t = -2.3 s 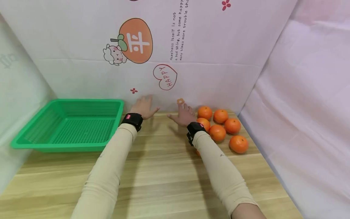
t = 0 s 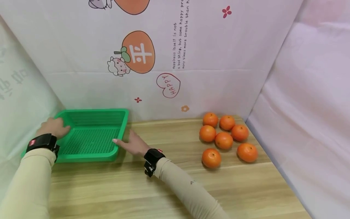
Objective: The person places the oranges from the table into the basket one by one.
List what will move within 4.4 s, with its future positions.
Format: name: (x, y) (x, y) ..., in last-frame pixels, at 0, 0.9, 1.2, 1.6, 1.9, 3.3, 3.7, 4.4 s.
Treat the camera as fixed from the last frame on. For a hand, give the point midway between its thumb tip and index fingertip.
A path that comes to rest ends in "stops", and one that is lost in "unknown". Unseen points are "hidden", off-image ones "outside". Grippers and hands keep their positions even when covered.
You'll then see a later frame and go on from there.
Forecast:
green plastic basket: (81, 136) (87, 135) (87, 135) (87, 134) (86, 135) (94, 136) (97, 137) (103, 138)
left hand: (66, 126) (54, 136) (51, 137) (49, 135) (49, 134) (57, 135) (60, 136) (65, 136)
right hand: (120, 134) (121, 131) (120, 131) (119, 131) (119, 131) (130, 133) (133, 134) (138, 134)

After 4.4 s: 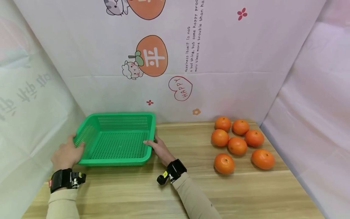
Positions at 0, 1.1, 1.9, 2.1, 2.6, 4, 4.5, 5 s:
green plastic basket: (116, 139) (124, 139) (133, 139) (135, 139) (142, 138) (161, 136) (170, 135) (173, 136)
left hand: (81, 137) (91, 137) (99, 136) (101, 136) (110, 134) (131, 132) (139, 132) (142, 133)
right hand: (150, 136) (159, 136) (167, 136) (169, 136) (177, 138) (198, 136) (206, 135) (209, 135)

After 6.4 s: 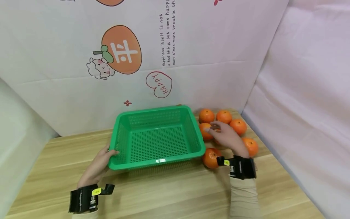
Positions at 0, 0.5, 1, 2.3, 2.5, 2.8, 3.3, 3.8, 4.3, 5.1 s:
orange: (213, 158) (213, 158) (210, 157) (209, 159) (210, 158) (212, 156) (218, 151) (218, 148) (221, 145) (213, 138)
right hand: (210, 128) (205, 147) (206, 154) (206, 161) (207, 160) (211, 161) (217, 155) (221, 152) (222, 150) (210, 144)

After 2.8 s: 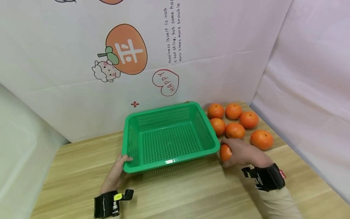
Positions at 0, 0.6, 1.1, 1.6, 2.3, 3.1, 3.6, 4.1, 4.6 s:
orange: (227, 153) (234, 148) (233, 146) (236, 142) (227, 135) (214, 130) (210, 128) (202, 126) (192, 124)
right hand: (225, 157) (232, 151) (236, 148) (237, 146) (224, 140) (213, 134) (208, 132) (202, 131) (190, 129)

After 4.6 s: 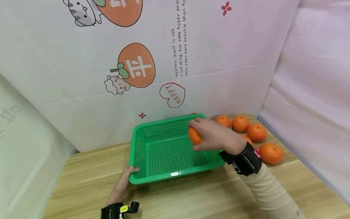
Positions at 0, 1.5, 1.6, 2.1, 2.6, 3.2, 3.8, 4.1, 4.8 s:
orange: (197, 135) (160, 135) (159, 135) (156, 132) (153, 135) (150, 141) (151, 143) stops
right hand: (195, 140) (159, 141) (158, 142) (155, 139) (152, 142) (150, 146) (151, 147) stops

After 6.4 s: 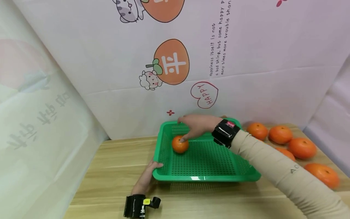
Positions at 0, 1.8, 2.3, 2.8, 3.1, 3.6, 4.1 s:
right hand: (183, 132) (269, 120) (285, 128) (298, 140) (304, 147) (309, 158) (310, 164)

